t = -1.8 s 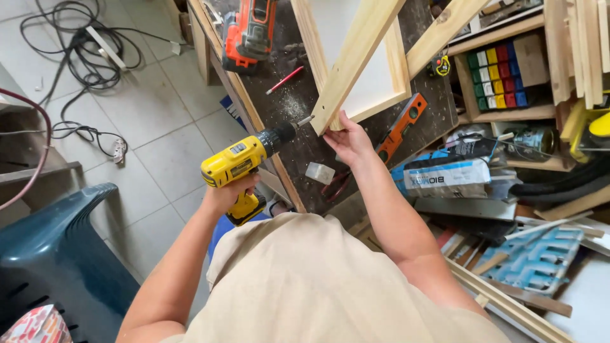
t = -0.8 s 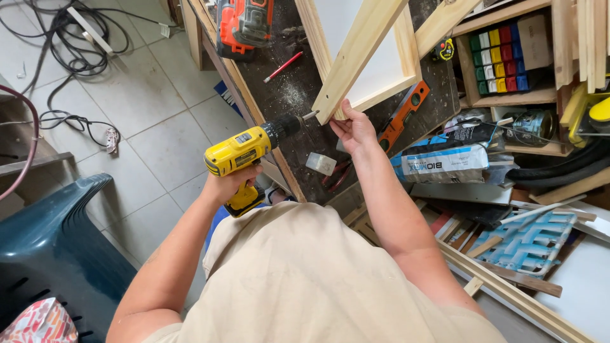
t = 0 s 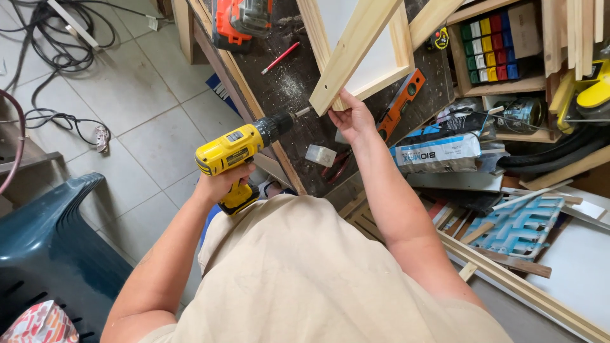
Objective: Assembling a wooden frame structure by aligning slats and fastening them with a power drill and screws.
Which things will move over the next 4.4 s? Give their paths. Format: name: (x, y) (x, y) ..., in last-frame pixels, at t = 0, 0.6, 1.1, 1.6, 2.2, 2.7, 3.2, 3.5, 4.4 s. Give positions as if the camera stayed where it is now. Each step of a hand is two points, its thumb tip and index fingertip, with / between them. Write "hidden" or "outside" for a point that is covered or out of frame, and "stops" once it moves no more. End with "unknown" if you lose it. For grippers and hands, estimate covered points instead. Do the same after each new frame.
yellow cordless drill: (234, 151) (299, 138) (319, 121) (309, 115) stops
wooden tray with white bottom: (355, 33) (358, 41) (359, 26) outside outside (332, 8) outside (308, 5) outside
left hand: (260, 166)/(249, 180) (300, 135)/(292, 130) (311, 115)/(309, 112) (254, 125)/(255, 106) outside outside outside outside outside
right hand: (340, 87)/(342, 98) (336, 88)/(340, 98) (335, 86)/(337, 95) (335, 85)/(340, 95) (340, 90)/(342, 91) (333, 95)/(336, 102) (328, 88)/(331, 93) (319, 84)/(331, 94) (372, 123)/(386, 134)

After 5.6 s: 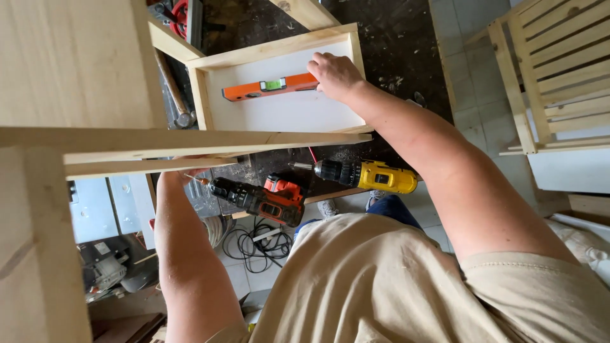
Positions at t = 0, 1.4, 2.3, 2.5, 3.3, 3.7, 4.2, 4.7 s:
orange spirit level: (273, 87) (290, 86) stops
wooden tray with white bottom: (278, 91) (283, 101) stops
left hand: (213, 155)/(202, 164) (212, 151)/(210, 161) (214, 146)/(208, 158) stops
right hand: (320, 88)/(318, 72) (343, 43)/(337, 29) (341, 40)/(338, 31) stops

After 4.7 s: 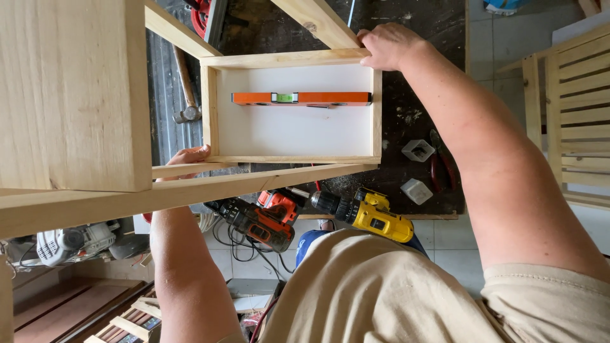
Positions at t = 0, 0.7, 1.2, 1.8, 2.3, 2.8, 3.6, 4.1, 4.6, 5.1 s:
orange and black cordless drill: (257, 222) (257, 222) (257, 222) (264, 218) (307, 285) (573, 206) outside outside outside outside
wooden tray with white bottom: (292, 109) (292, 109) (296, 107) (300, 104) (390, 86) stops
left hand: (210, 145)/(201, 160) (210, 147)/(204, 161) (213, 215)/(213, 215) (300, 206)/(274, 195) (290, 275)/(300, 268) (505, 241)/(472, 202) (551, 56)/(523, 68) (482, 48)/(466, 64) (509, 31)/(494, 53) (427, 34)/(427, 89)

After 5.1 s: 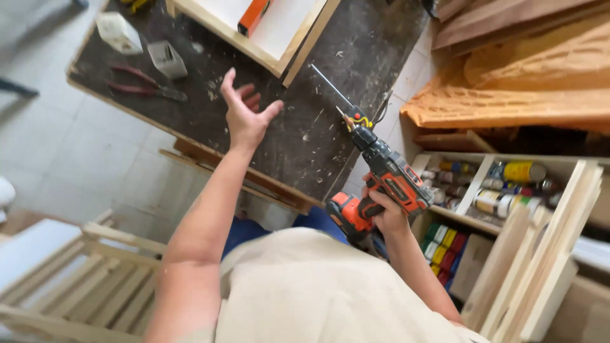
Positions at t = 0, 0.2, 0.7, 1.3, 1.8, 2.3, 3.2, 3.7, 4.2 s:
orange and black cordless drill: (391, 176) (408, 141) (411, 110) (405, 96) (405, 97) (401, 99) (401, 96) (398, 100) (398, 102)
wooden tray with white bottom: (253, 21) (253, 21) outside outside outside outside outside stops
left hand: (279, 104)/(229, 73) (300, 79)/(250, 51) (285, 48)/(286, 57) (282, 54)/(288, 50) (277, 47)/(285, 48) (282, 49)/(284, 42) (273, 59)/(279, 58) (273, 54)/(281, 53) (274, 57)/(283, 53)
right hand: (371, 191)/(372, 173) (394, 157)/(389, 142) (391, 128)/(387, 110) (385, 113)/(386, 98) (383, 116)/(384, 104) (380, 118)/(380, 106) (380, 118)/(379, 104) (378, 122)/(376, 108) (380, 124)/(377, 109)

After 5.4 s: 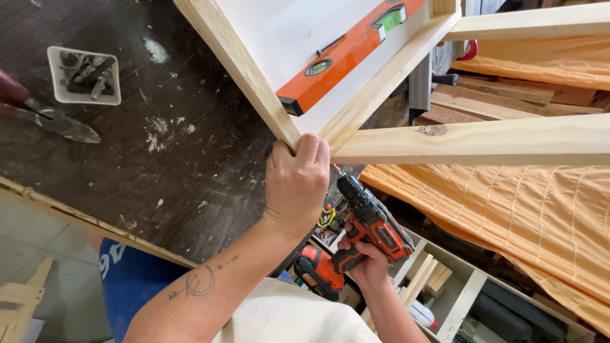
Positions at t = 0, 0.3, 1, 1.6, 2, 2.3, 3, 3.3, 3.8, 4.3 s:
orange and black cordless drill: (376, 221) (378, 222) (368, 218) (352, 210) (353, 210) (355, 211) (356, 206) (364, 207) (371, 211) (367, 212)
wooden tray with white bottom: (316, 46) (318, 46) (336, 53) (340, 34) (336, 42) (345, 52) (351, 32) (330, 39) (314, 40) (320, 54)
left hand: (301, 144)/(311, 150) (303, 146)/(313, 150) (312, 167)/(312, 155) (304, 161)/(309, 149) (304, 163)/(308, 153) (308, 163)/(313, 156) (313, 159)/(316, 152) (311, 157)/(318, 153) (301, 144)/(313, 153) (319, 158)/(322, 154)
right hand: (357, 245)/(355, 216) (359, 244)/(359, 216) (359, 239)/(347, 215) (342, 231)/(337, 209) (343, 231)/(337, 209) (345, 232)/(342, 211) (346, 232)/(338, 206) (354, 236)/(340, 207) (362, 238)/(349, 216) (357, 243)/(345, 214)

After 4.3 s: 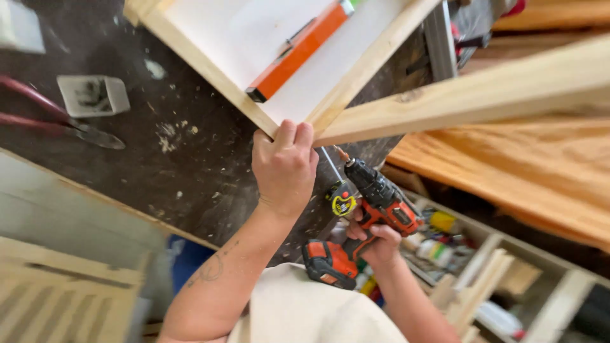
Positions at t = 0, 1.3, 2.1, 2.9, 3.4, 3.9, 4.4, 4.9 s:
orange and black cordless drill: (383, 198) (365, 203) (368, 204) (373, 203) (377, 197) (379, 195) (361, 194) (366, 187)
wooden tray with white bottom: (281, 43) (339, 42) (330, 39) (319, 37) (325, 37) (331, 40) (297, 14) (268, 47)
left hand: (304, 144)/(301, 139) (305, 150)/(304, 143) (299, 149)/(300, 142) (292, 149)/(293, 142) (301, 152)/(301, 143) (311, 148)/(305, 137) (314, 147)/(301, 143) (301, 146)/(293, 147)
right hand: (374, 232)/(360, 202) (353, 225)/(350, 204) (358, 227)/(351, 217) (362, 226)/(356, 220) (364, 222)/(360, 214) (368, 219)/(363, 213) (351, 221)/(336, 203) (361, 219)/(348, 197)

